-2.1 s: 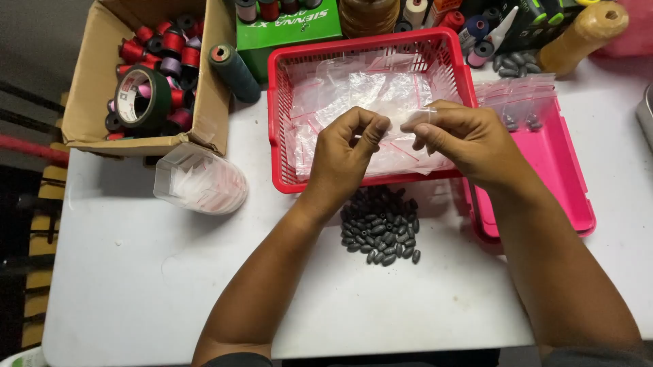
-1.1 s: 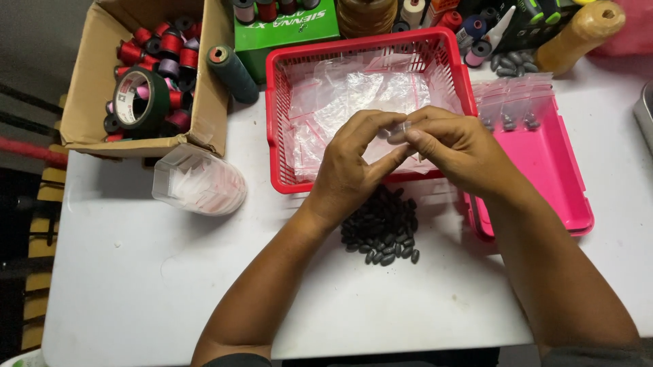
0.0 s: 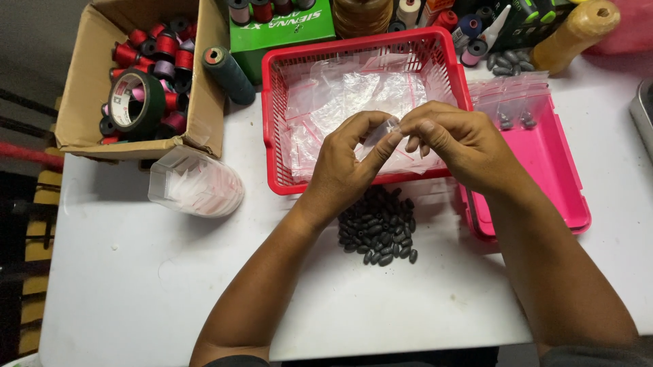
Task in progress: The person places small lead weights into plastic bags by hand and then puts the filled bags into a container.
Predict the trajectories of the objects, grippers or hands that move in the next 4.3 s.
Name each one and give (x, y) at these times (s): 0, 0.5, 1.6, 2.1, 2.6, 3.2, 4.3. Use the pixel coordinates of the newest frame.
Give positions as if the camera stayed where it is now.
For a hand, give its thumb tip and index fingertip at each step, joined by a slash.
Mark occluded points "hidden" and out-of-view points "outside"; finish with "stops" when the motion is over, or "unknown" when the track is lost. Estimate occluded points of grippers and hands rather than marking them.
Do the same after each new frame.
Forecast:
small clear zip bag: (386, 129) (375, 121) (369, 127) (370, 128) (370, 129) (375, 138) (385, 129)
oval gray lead weight: (413, 256) (413, 256) (416, 250) (416, 183) (416, 89) (403, 111) (391, 139)
left hand: (401, 136)/(396, 123) (372, 115)/(384, 117) (367, 114)/(386, 122) (363, 109)/(387, 125) (366, 104)/(385, 127) (371, 112)/(395, 133) (402, 155)/(401, 142)
right hand: (419, 120)/(400, 140) (486, 100)/(453, 107) (413, 256)/(424, 256) (450, 145)/(456, 136) (423, 92)/(421, 79) (413, 111)/(412, 102) (402, 120)/(399, 122)

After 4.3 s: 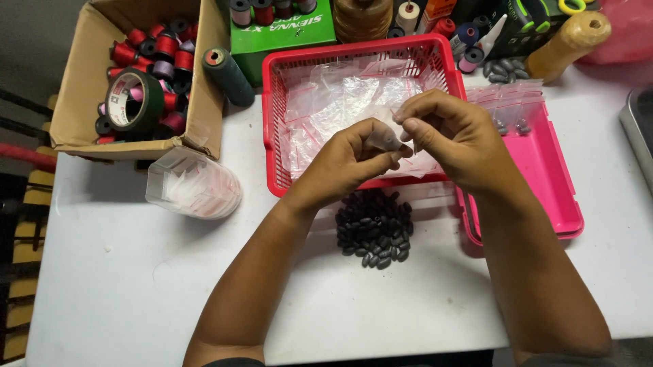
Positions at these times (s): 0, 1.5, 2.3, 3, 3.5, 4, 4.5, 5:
small clear zip bag: (386, 133) (385, 118) (385, 118) (386, 119) (379, 116) (387, 119) (387, 125) (385, 126)
oval gray lead weight: (392, 143) (386, 129) (386, 122) (385, 125) (379, 125) (384, 127) (386, 132) hidden
left hand: (402, 159)/(401, 146) (383, 120)/(383, 123) (375, 118)/(378, 116) (375, 119)/(377, 116) (367, 114)/(369, 113) (378, 120)/(380, 119) (380, 121)/(382, 117) (385, 124)/(384, 121)
right hand: (403, 124)/(400, 126) (397, 113)/(391, 114) (399, 114)/(394, 109) (400, 112)/(394, 111) (390, 128)/(385, 123) (397, 120)/(394, 114) (392, 122)/(391, 115) (386, 129)/(387, 118)

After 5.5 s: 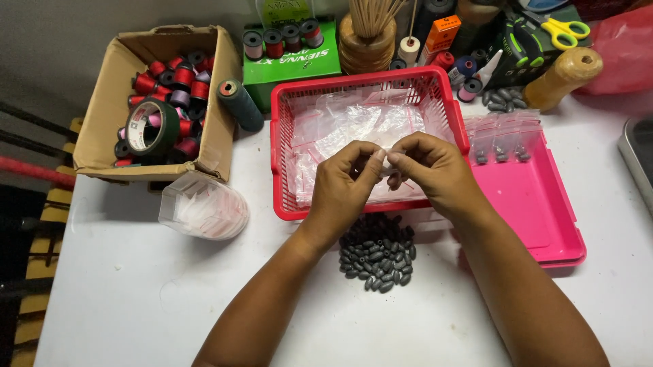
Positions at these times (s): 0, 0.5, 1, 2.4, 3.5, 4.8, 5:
small clear zip bag: (387, 162) (388, 164) (388, 164) (394, 168) (408, 167) (517, 130) (572, 116)
oval gray lead weight: hidden hidden hidden (390, 179) (404, 175) hidden hidden
left hand: (384, 151)/(387, 156) (382, 151)/(387, 156) (384, 149)/(388, 156) (388, 151)/(388, 155) (399, 166)/(396, 158) (403, 213)/(391, 201) (399, 214)/(388, 200)
right hand: (388, 156)/(388, 155) (396, 150)/(393, 155) (396, 151)/(393, 155) (401, 153)/(400, 155) (403, 165)/(410, 174) (485, 112)/(487, 131) (578, 94)/(563, 115)

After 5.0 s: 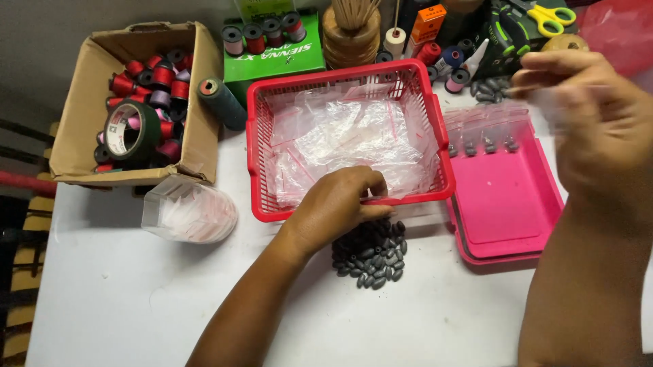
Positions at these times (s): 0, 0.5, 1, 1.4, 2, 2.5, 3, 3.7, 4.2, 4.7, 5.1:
small clear zip bag: (556, 107) (587, 91) (495, 136) (469, 147) (457, 147) (462, 146) (460, 150) (459, 147) stops
oval gray lead weight: hidden (605, 92) (508, 138) (467, 158) (455, 155) (457, 159) stops
left hand: (388, 212)/(376, 198) (391, 213)/(376, 199) (392, 214)/(376, 199) (392, 214)/(376, 199) (393, 215)/(377, 199) (394, 214)/(377, 198) (394, 215)/(377, 198) (394, 216)/(378, 199) (384, 187)/(375, 176) (154, 212)/(154, 210) (158, 211)/(174, 209)
right hand: (562, 84)/(547, 106) (574, 75)/(558, 102) (483, 131)/(482, 142) (477, 147)/(474, 157) (464, 145)/(453, 141) (473, 153)/(471, 152) (473, 161)/(473, 161) (476, 156)/(481, 154) (524, 101)/(524, 113) unknown

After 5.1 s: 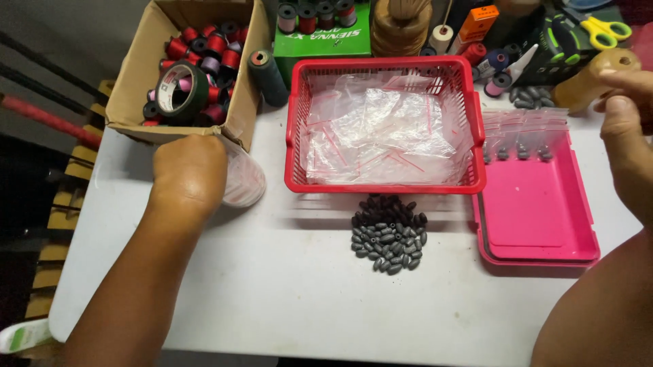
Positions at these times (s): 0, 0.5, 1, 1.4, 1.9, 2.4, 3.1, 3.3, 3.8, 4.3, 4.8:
small clear zip bag: hidden hidden hidden (203, 147) (214, 151) (212, 152) (204, 150) (199, 153) (301, 127) (435, 137) (433, 114)
left hand: (198, 166)/(212, 169) (200, 168)/(214, 170) (200, 167)/(205, 168) (195, 157)/(193, 156) (205, 155)/(201, 152) (194, 152)/(190, 164) (192, 138)/(182, 145) (191, 142)/(186, 146) (299, 115)/(291, 124) (442, 139)/(432, 129) (423, 122)/(411, 119)
right hand: (620, 100)/(608, 73) (622, 96)/(610, 73) (632, 93)/(621, 69) (630, 96)/(620, 69) (624, 93)/(614, 70) (620, 95)/(614, 71) (621, 97)/(612, 73) (620, 98)/(611, 74) (483, 155)/(465, 130) (443, 141)/(446, 143) (452, 124)/(452, 116)

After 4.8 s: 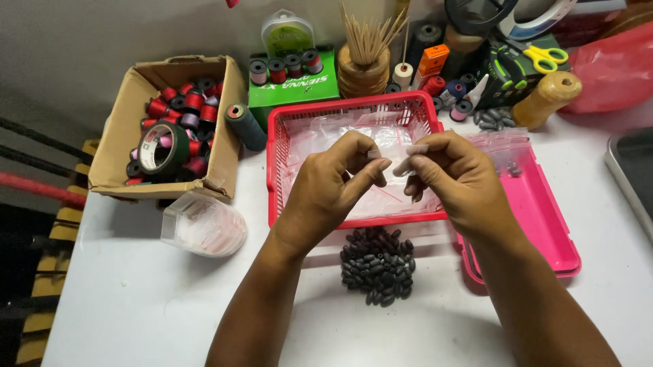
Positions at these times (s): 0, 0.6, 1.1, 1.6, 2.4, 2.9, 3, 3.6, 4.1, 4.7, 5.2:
small clear zip bag: (396, 155) (408, 155) (401, 192) (396, 206) (387, 187) (395, 187) (399, 190) (403, 178) (402, 181) (395, 189) (400, 184)
left hand: (387, 165)/(375, 163) (383, 163)/(381, 161) (372, 196)/(366, 156) (402, 223)/(402, 194) (394, 201)/(383, 190) (391, 197)/(402, 197) (396, 199)/(402, 199) (396, 203)/(396, 169) (389, 201)/(389, 178) (377, 174)/(369, 184) (405, 207)/(409, 159)
right hand: (416, 161)/(414, 154) (418, 154)/(421, 153) (393, 178)/(401, 207) (395, 191)/(425, 217) (398, 203)/(397, 184) (406, 198)/(405, 196) (403, 207)/(400, 205) (417, 191)/(386, 187) (406, 198)/(385, 191) (399, 206)/(373, 196) (402, 196)/(387, 207)

